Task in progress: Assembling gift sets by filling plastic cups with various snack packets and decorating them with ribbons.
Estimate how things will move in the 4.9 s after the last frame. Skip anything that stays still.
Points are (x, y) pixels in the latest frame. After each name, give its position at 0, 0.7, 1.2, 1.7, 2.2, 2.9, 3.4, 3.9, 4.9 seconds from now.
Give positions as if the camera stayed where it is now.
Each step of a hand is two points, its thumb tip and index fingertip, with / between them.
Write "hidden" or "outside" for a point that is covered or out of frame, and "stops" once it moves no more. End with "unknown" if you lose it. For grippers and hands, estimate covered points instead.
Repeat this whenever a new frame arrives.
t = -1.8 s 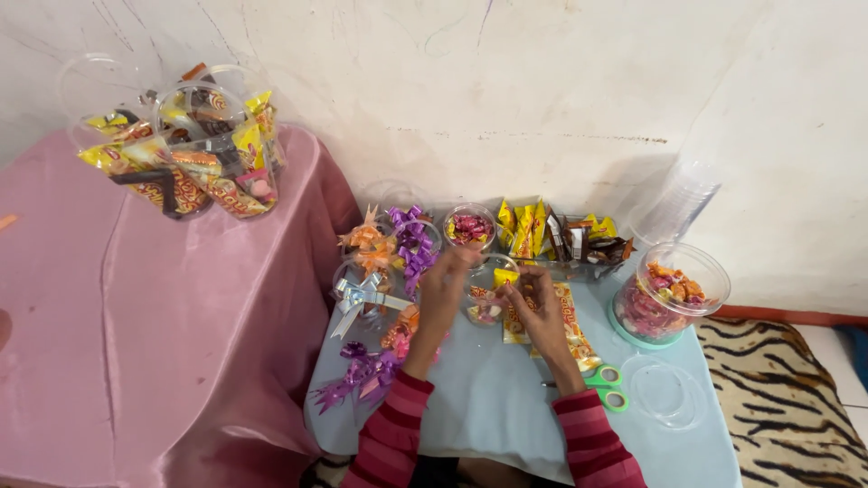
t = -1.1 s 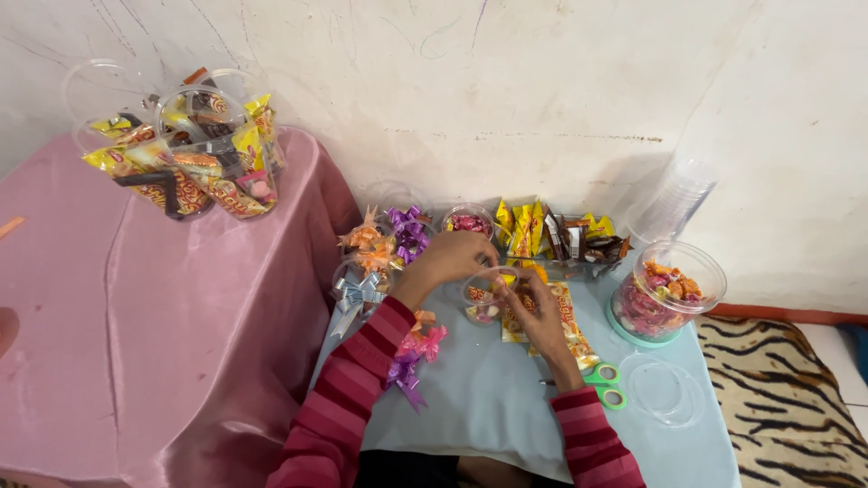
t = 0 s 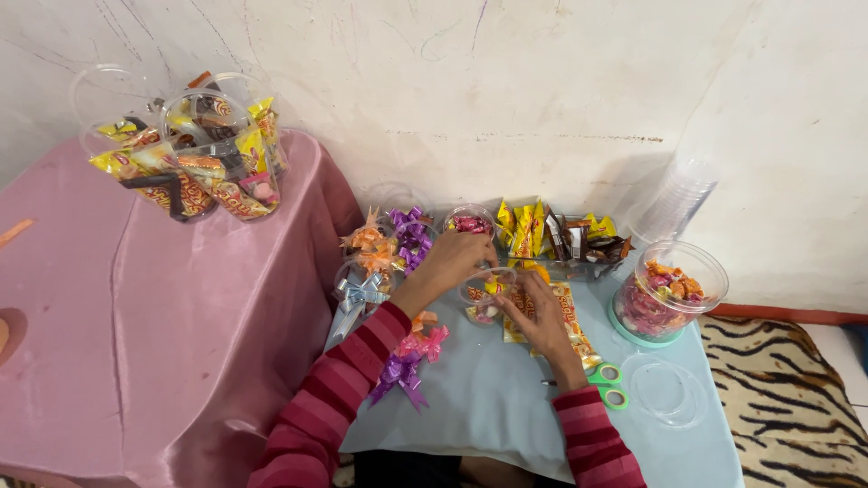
left hand: (493, 276)/(490, 265) (482, 261)/(490, 244) (484, 288)/(486, 264) (483, 287)/(486, 269) (486, 281)/(487, 266) (467, 270)/(481, 265) (478, 277)/(481, 270) (483, 282)/(482, 272) (490, 273)/(491, 262)
right hand: (496, 300)/(502, 283) (500, 288)/(505, 287) (498, 290)/(502, 285) (496, 287)/(504, 269) (489, 296)/(492, 275) (489, 299)/(484, 283) (489, 297)/(483, 282) (488, 300)/(496, 288) (486, 301)/(494, 295)

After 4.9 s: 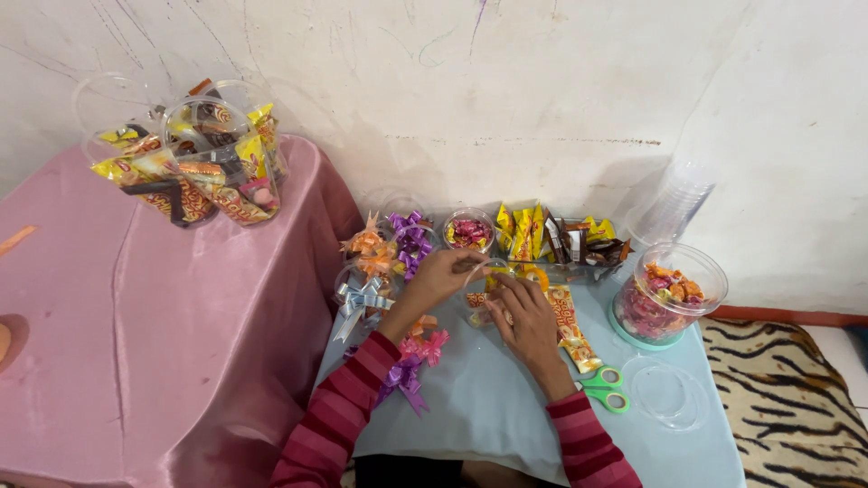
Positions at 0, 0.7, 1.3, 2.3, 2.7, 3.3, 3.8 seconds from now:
left hand: (488, 273)/(489, 262) (492, 272)/(484, 274) (488, 276)/(473, 276) (478, 273)/(498, 242) (475, 279)/(502, 236) (465, 281)/(493, 245) (466, 294)/(458, 236)

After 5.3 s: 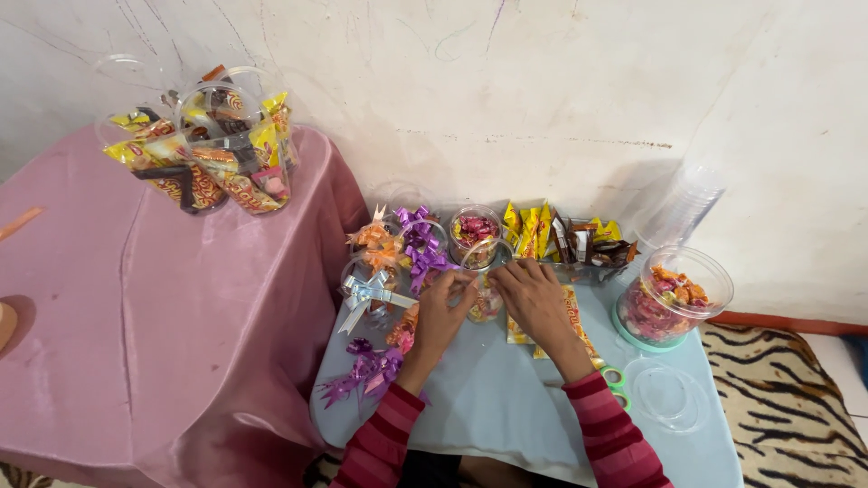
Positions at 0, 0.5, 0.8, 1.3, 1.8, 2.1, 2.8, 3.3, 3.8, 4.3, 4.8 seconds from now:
left hand: (476, 287)/(474, 285) (477, 289)/(467, 288) (476, 289)/(467, 288) (488, 292)/(483, 279) (497, 293)/(493, 285) stops
right hand: (490, 280)/(495, 279) (486, 282)/(487, 275) (485, 278)/(511, 255) (488, 288)/(494, 280) (495, 290)/(503, 279) (517, 275)/(515, 259) (520, 277)/(515, 262) (504, 291)/(508, 284) (508, 292)/(508, 292) (501, 292)/(506, 284) (518, 253)/(527, 255)

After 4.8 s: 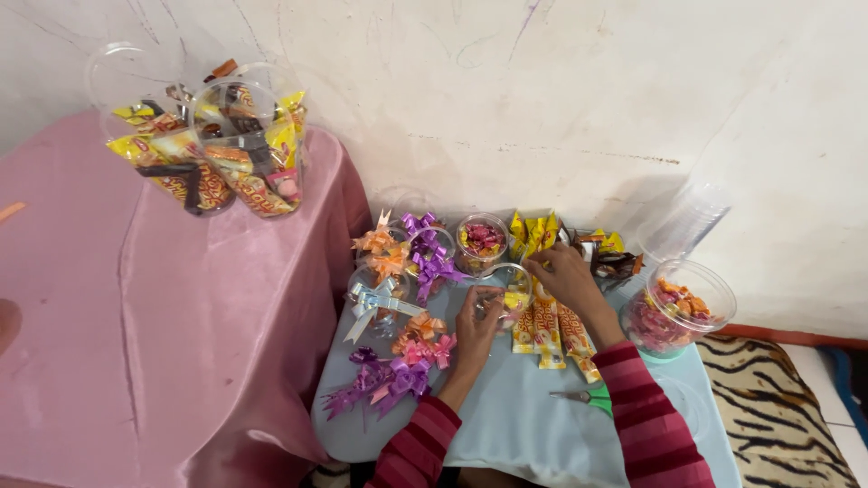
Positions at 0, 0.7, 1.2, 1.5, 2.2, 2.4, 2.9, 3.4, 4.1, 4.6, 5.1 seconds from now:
left hand: (505, 301)/(503, 292) (501, 301)/(499, 292) (501, 301)/(500, 291) (499, 304)/(498, 291) (499, 307)/(499, 292) (501, 304)/(498, 289) (505, 309)/(500, 292) (509, 308)/(498, 300) (504, 307)/(492, 286) (508, 312)/(498, 292) (526, 322)/(500, 298)
right hand: (525, 262)/(532, 264) (527, 267)/(527, 265) (532, 280)/(527, 278) (509, 299)/(505, 293) (503, 296)/(504, 291) (503, 293)/(503, 287) (503, 288)/(503, 286) (503, 286)/(505, 286) (502, 288)/(506, 286) (503, 301)/(511, 296) (521, 297)/(510, 291)

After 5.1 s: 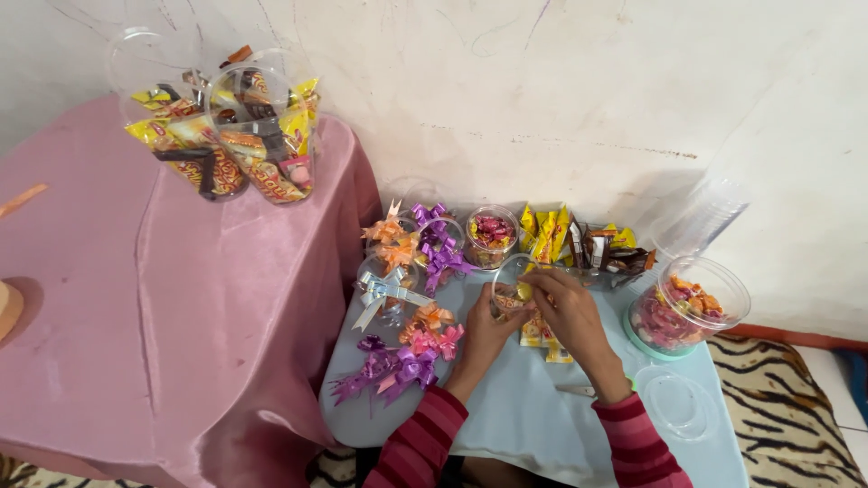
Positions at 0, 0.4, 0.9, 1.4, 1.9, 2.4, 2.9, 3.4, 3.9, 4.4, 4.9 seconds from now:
left hand: (536, 316)/(510, 291) (536, 314)/(513, 293) (536, 313)/(512, 290) (544, 319)/(520, 281) (536, 302)/(516, 276) (522, 296)/(504, 268) (506, 290)/(511, 279) (504, 291)/(506, 280) (504, 288)/(507, 272) (498, 285)/(505, 276) (496, 285)/(504, 275)
right hand: (532, 291)/(520, 285) (540, 312)/(526, 309) (547, 313)/(531, 316) (556, 323)/(540, 325) (597, 307)/(580, 296) (554, 324)/(541, 312) (556, 307)/(558, 294) (539, 274)/(542, 268) (547, 278)/(546, 276) stops

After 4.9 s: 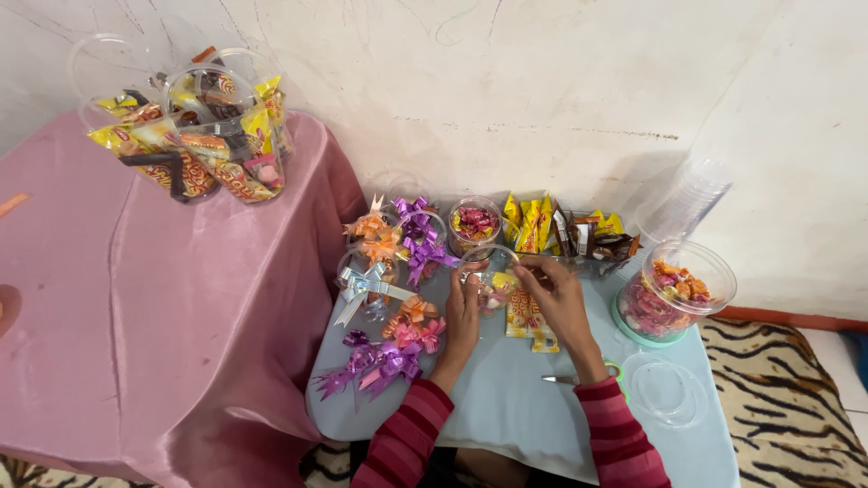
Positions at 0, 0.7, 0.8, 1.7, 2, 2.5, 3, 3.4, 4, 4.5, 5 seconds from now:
left hand: (471, 277)/(481, 267) (471, 281)/(480, 271) (472, 278)/(481, 267) (476, 276)/(484, 268) (475, 276)/(484, 268) (476, 279)/(483, 269) (499, 285)/(483, 267) (500, 289)/(466, 255) stops
right hand: (517, 270)/(517, 267) (521, 271)/(521, 266) (515, 268)/(511, 248) (493, 252)/(482, 255) (496, 253)/(486, 256) (533, 257)/(520, 241) (507, 287)/(507, 273) (501, 285)/(519, 258) (397, 341)/(408, 342) (406, 332)/(412, 336) (397, 362)/(406, 347)

